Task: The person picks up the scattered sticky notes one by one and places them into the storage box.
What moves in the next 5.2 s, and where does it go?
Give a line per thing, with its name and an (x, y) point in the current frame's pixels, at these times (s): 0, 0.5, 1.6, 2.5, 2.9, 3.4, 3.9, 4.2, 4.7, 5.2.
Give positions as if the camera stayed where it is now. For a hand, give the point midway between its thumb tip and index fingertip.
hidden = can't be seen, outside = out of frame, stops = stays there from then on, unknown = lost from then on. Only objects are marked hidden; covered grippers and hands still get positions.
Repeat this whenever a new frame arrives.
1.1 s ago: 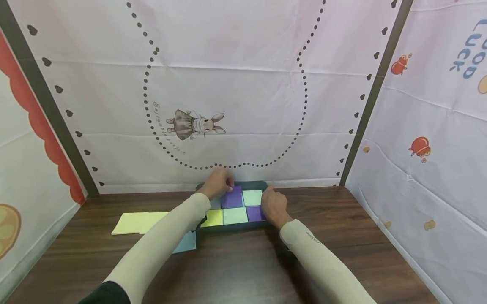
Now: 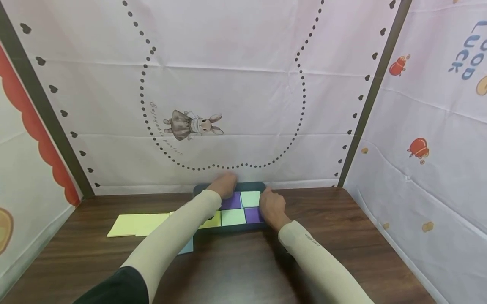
left hand: (224, 187) (224, 187) (218, 189) (192, 183) unknown

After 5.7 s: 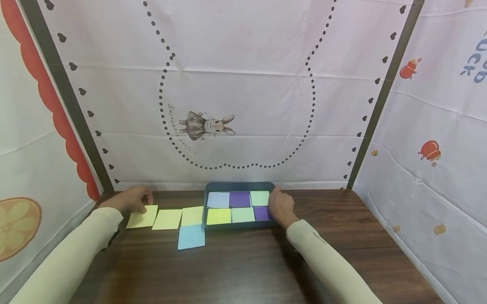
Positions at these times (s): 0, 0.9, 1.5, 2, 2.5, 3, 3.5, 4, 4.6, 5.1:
yellow sticky note pad: (142, 217) (143, 206) (168, 190) (191, 186) (209, 189) (220, 197) (232, 206) (240, 211) (242, 214) (243, 214)
left hand: (138, 207) (139, 197) (163, 181) (185, 177) (202, 180) (214, 188) (225, 196) (233, 203) (232, 208) (231, 209)

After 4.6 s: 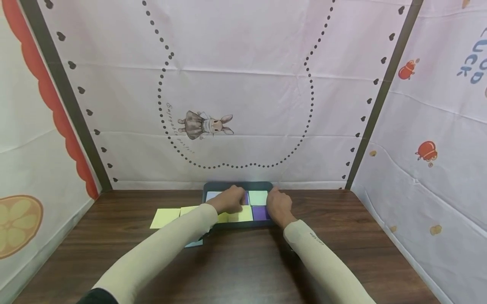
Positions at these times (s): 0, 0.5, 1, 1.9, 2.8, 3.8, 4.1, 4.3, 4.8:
left hand: (230, 207) (229, 208) (229, 209) (221, 200) (178, 196) (156, 209) (156, 209) (156, 209) (153, 206)

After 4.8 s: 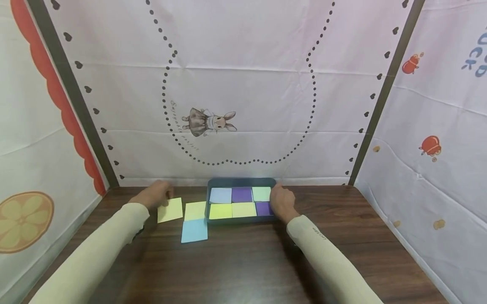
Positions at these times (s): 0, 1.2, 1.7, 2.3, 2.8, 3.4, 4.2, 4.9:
yellow sticky note pad: (170, 210) (181, 192) (198, 189) (219, 199) (221, 208) stops
left hand: (159, 202) (170, 183) (188, 179) (210, 189) (212, 200) stops

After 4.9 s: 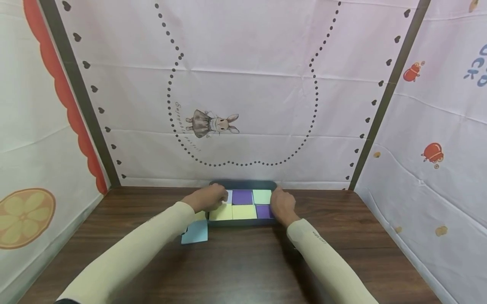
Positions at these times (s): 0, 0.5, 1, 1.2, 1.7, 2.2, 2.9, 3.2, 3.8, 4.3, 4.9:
yellow sticky note pad: (200, 216) (200, 216) (200, 216) (200, 216) (200, 216) (198, 209) (195, 203) (195, 200) (197, 187) (202, 180) (221, 177)
left hand: (213, 202) (209, 188) (192, 195) (189, 204) (188, 206) (188, 204) (182, 196) (183, 191) (187, 178) (192, 170) (209, 168)

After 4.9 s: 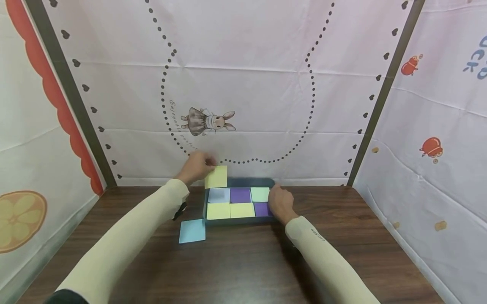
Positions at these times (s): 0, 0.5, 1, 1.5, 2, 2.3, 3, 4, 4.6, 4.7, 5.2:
yellow sticky note pad: (216, 177) (232, 178) (247, 182) (255, 188) (257, 190) (260, 192) stops
left hand: (205, 167) (220, 169) (236, 173) (244, 178) (247, 180) (247, 180) (250, 178) (248, 183) (222, 181) (219, 180) (205, 187)

